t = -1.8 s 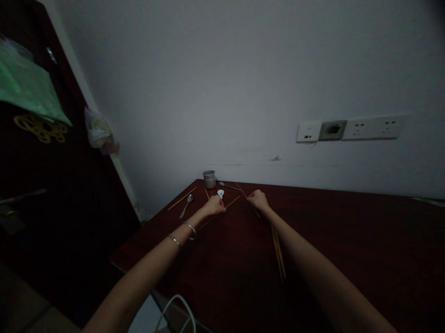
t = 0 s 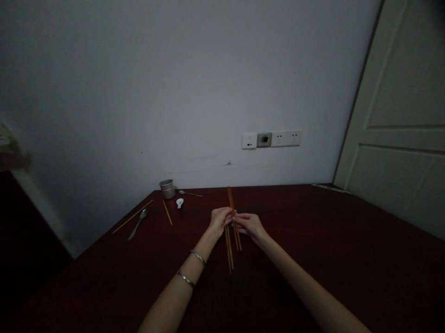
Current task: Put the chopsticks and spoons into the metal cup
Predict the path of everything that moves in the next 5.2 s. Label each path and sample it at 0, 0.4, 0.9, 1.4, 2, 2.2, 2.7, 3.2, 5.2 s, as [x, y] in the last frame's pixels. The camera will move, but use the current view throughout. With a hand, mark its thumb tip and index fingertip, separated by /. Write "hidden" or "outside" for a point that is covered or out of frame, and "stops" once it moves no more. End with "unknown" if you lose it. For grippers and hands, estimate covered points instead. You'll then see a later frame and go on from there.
reddish-brown chopstick: [233, 219] [232, 221] [231, 223] [230, 222] [234, 227] [237, 235] [234, 242] [233, 241] [235, 245]
reddish-brown chopstick: [236, 219] [235, 221] [234, 223] [233, 222] [237, 228] [239, 235] [236, 243] stops
left hand: [233, 210]/[233, 210] [233, 211]/[233, 212] [233, 213]/[232, 213] [232, 213]/[231, 213] [238, 216]/[236, 219] [228, 207]/[229, 214] [210, 207]/[213, 209] [210, 210]/[212, 212] unknown
right hand: [233, 218]/[234, 217] [232, 220]/[233, 219] [231, 222]/[231, 222] [230, 221]/[233, 225] [231, 226]/[239, 226] [236, 233]/[240, 232] [233, 242]/[237, 234] [233, 240]/[237, 233] [167, 214]/[166, 215]

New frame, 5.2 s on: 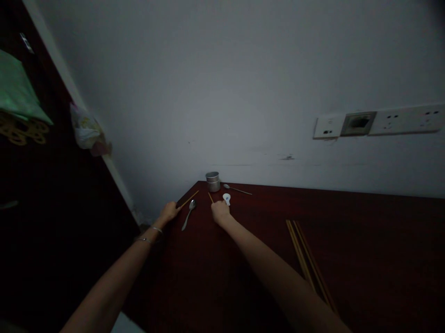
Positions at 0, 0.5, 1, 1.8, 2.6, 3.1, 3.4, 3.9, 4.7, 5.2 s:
light wooden chopstick: hidden hidden hidden [287, 185] [323, 211] [323, 213] [323, 215] [329, 218] [347, 230] [349, 237]
light wooden chopstick: [213, 204] [214, 205] [215, 196] [300, 192] [315, 210] [317, 213] [321, 215] [322, 217] [339, 229] [341, 235]
right hand: [217, 209]/[215, 209] [217, 208]/[214, 208] [221, 203]/[219, 200] [296, 198]/[295, 191] [311, 215]/[310, 209] [312, 219]/[310, 214] [314, 222]/[308, 218] [321, 223]/[311, 220] [326, 202]/[323, 202] [322, 205]/[321, 206]

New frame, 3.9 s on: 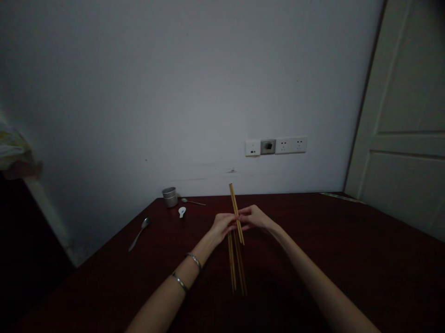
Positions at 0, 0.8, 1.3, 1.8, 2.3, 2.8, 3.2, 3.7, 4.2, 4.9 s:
light wooden chopstick: [236, 214] [244, 221] [245, 225] [244, 240] [242, 245] [244, 244] [245, 244] [246, 249] [245, 253] [243, 256]
light wooden chopstick: [238, 215] [246, 222] [247, 226] [247, 240] [245, 245] [246, 244] [247, 244] [247, 249] [247, 253] [246, 256]
left hand: [239, 217]/[239, 218] [247, 227]/[248, 228] [251, 230]/[248, 232] [242, 210]/[239, 217] [245, 216]/[243, 221] [243, 215]/[241, 219] [244, 216]/[242, 220] [227, 209]/[228, 218] [207, 216]/[211, 222] [208, 217]/[212, 223]
right hand: [237, 220]/[233, 218] [242, 204]/[242, 204] [242, 206]/[241, 207] [239, 218]/[241, 220] [237, 222]/[242, 227] [243, 235]/[243, 233] [244, 237]/[245, 234] [244, 241]/[246, 238] [244, 244]/[246, 242] [242, 244]/[245, 243]

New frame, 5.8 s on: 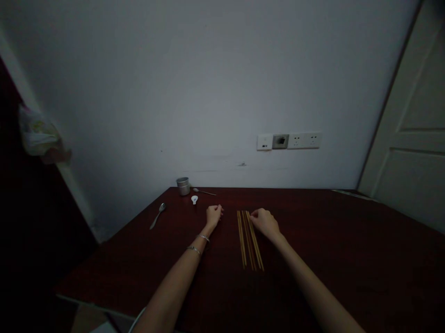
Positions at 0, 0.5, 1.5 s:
left hand: [220, 206]/[224, 211] [215, 191]/[217, 196] [206, 193]/[207, 194]
right hand: [253, 217]/[252, 218] [264, 217]/[266, 212] [265, 216]/[266, 212]

